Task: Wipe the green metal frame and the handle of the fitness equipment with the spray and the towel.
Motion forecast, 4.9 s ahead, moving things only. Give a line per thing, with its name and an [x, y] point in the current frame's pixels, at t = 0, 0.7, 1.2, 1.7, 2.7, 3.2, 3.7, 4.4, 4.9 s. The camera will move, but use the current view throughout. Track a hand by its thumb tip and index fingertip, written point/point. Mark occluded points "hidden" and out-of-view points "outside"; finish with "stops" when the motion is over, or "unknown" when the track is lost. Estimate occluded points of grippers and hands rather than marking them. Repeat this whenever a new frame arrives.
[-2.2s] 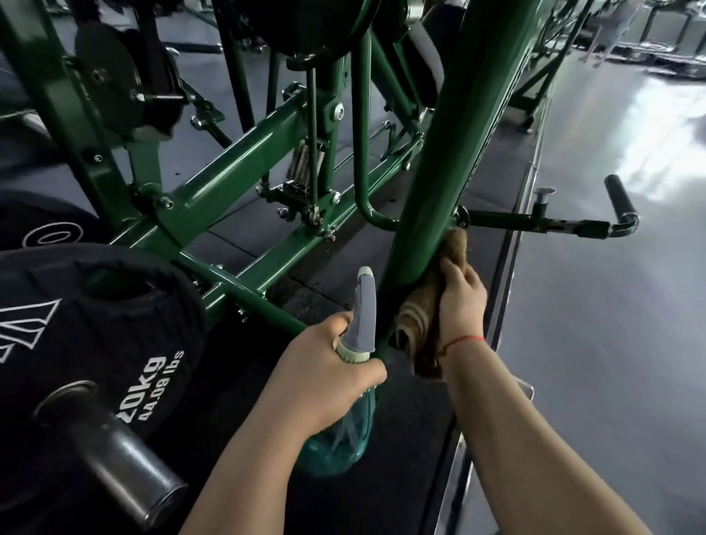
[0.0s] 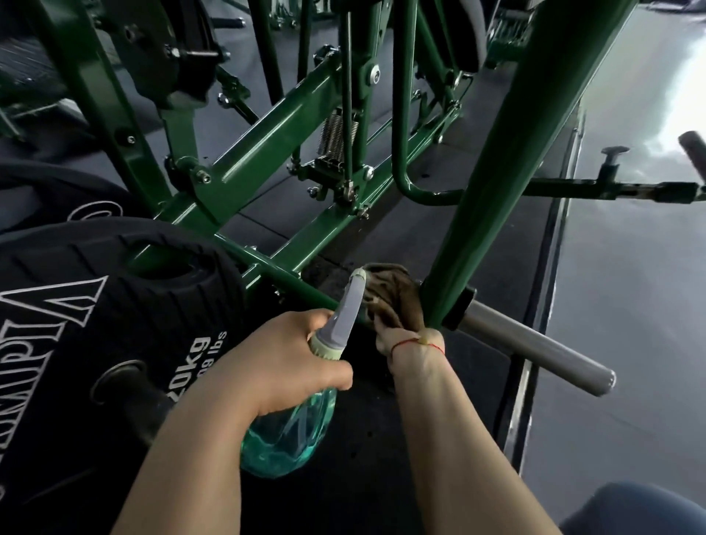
teal spray bottle: [298, 414] [380, 416] [462, 445] [498, 464] [434, 418] [434, 423] [438, 429] [426, 427] [402, 412]
brown towel: hidden hidden [636, 328] [695, 318] [521, 338] [571, 364] [518, 326] [586, 366] [501, 316]
left hand: [356, 376]/[354, 336] [441, 388]/[440, 344] [504, 422]/[498, 412] [549, 449]/[532, 431] [509, 385]/[486, 348] [511, 386]/[480, 343] [515, 396]/[485, 369] [515, 400]/[481, 369] [475, 379]/[453, 354]

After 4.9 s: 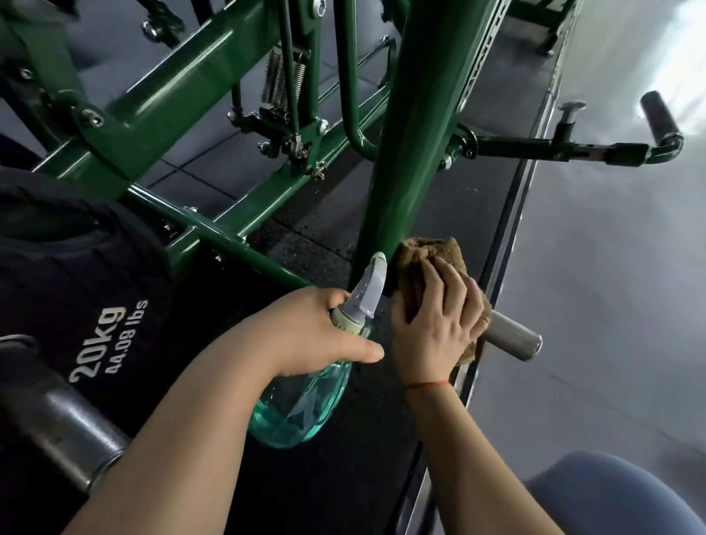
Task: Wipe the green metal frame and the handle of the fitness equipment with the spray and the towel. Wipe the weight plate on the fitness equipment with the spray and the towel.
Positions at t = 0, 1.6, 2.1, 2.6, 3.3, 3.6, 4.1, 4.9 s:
teal spray bottle: [307, 386] [271, 412] [241, 493] outside outside outside outside outside
brown towel: [436, 281] hidden hidden [216, 371] [167, 416] [125, 414] [17, 397] outside
left hand: [387, 350]/[370, 323] [355, 357]/[337, 320] [322, 389]/[288, 341] outside outside/[81, 522] outside outside outside

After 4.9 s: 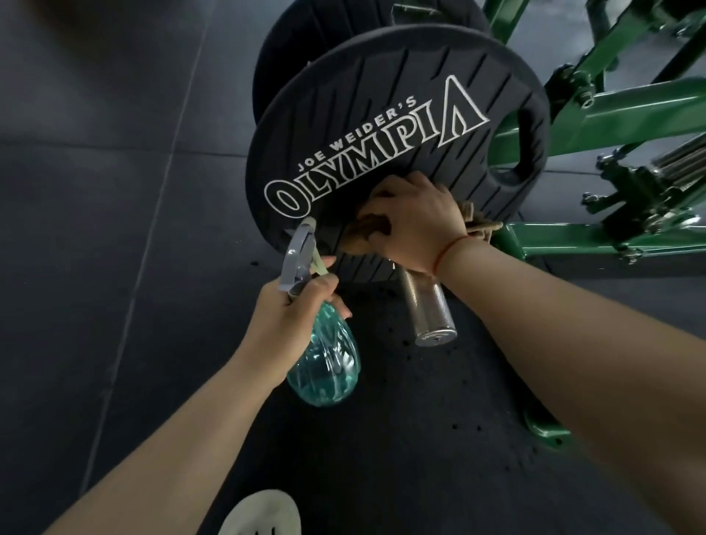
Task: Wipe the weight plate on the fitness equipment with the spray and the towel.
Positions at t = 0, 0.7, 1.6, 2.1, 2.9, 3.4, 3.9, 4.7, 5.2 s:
teal spray bottle: [322, 340] [332, 342] [362, 362] [348, 362] [297, 366] [312, 378] [320, 399] [320, 324] [321, 228]
brown towel: [397, 234] [409, 237] [447, 263] [427, 280] [434, 267] [439, 258] [398, 230] [421, 366] [428, 352]
left hand: [330, 273]/[347, 270] [345, 266]/[352, 257] [383, 292]/[385, 284] [362, 283]/[370, 284] [304, 285]/[310, 282] [318, 292]/[324, 290] [340, 301]/[345, 313] [413, 207]/[376, 265] [411, 163]/[384, 190]
right hand: [363, 234]/[358, 212] [408, 241]/[390, 216] [439, 242]/[439, 237] [433, 314]/[421, 268] unknown

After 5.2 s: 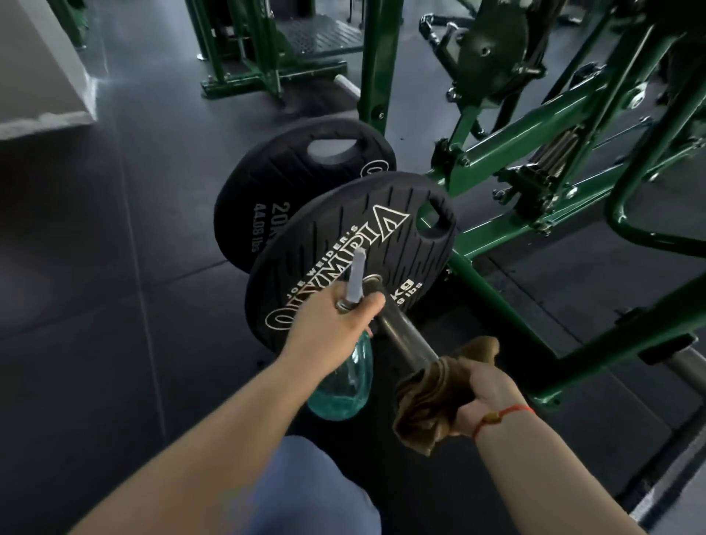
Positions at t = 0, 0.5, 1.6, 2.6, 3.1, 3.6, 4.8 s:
teal spray bottle: [346, 370] [348, 372] [346, 443] [384, 377] [373, 421] [369, 411] [369, 411]
brown towel: [439, 395] [497, 321] [421, 320] [473, 342] [444, 320] [402, 288] [440, 237]
left hand: [382, 293]/[369, 312] [372, 298]/[355, 309] [364, 386]/[355, 393] [399, 373]/[376, 358] [388, 416]/[354, 382] [336, 371]/[335, 373] [342, 199]/[345, 169]
right hand: [450, 361]/[443, 369] [502, 282]/[530, 286] [424, 285]/[440, 281] [480, 306]/[488, 305] [444, 291]/[463, 277] [403, 257]/[425, 241] [444, 211]/[463, 199]

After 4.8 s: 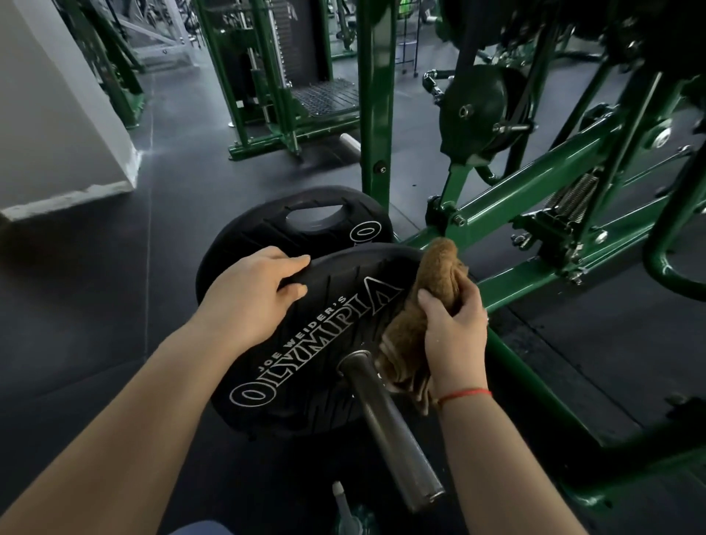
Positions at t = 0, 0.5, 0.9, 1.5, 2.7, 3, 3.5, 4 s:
brown towel: [419, 314] [400, 253] [436, 283] [439, 299] [377, 320] [363, 325] [411, 304] [359, 336]
left hand: [302, 279]/[307, 244] [343, 264]/[337, 234] [350, 262]/[347, 235] [374, 258]/[372, 232] [297, 294]/[292, 261] [315, 280]/[312, 249] [335, 249]/[324, 224] [300, 286]/[301, 258]
right hand: [420, 287]/[446, 269] [401, 249]/[388, 215] [448, 258]/[431, 232] [433, 307]/[458, 276] [381, 324]/[390, 292] [366, 336]/[364, 314] [411, 293]/[432, 274] [362, 333]/[376, 299]

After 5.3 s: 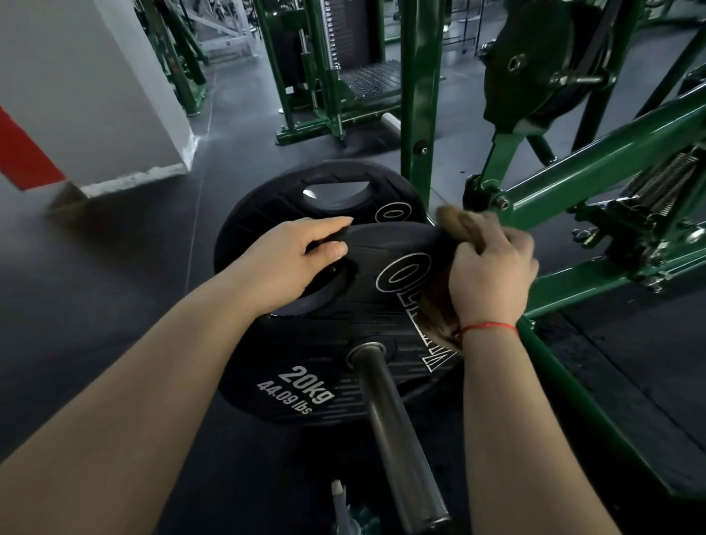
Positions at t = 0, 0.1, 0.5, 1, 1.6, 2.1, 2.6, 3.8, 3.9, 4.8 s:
brown towel: [447, 276] [426, 262] [449, 266] [401, 319] [396, 343] [424, 362] [426, 337] [469, 307] [459, 300] [418, 254]
black 20 kg Olympia weight plate: [360, 340] [361, 342] [360, 343] [365, 340] [365, 342] [368, 340] [367, 340] [356, 344] [356, 342] [343, 340]
left hand: [343, 242]/[354, 212] [356, 238]/[358, 204] [336, 246]/[337, 239] [360, 240]/[354, 236] [369, 232]/[359, 227] [372, 232]/[363, 228] [374, 232]/[367, 235] [290, 271]/[294, 258] [294, 269]/[298, 259] [289, 283]/[287, 273]
right hand: [474, 246]/[471, 208] [448, 229]/[426, 191] [475, 247]/[483, 215] [414, 310]/[445, 307] [417, 334]/[442, 319] [453, 356]/[457, 362] [465, 328]/[494, 312] [482, 290]/[501, 271] [486, 256]/[505, 242] [430, 206]/[450, 192]

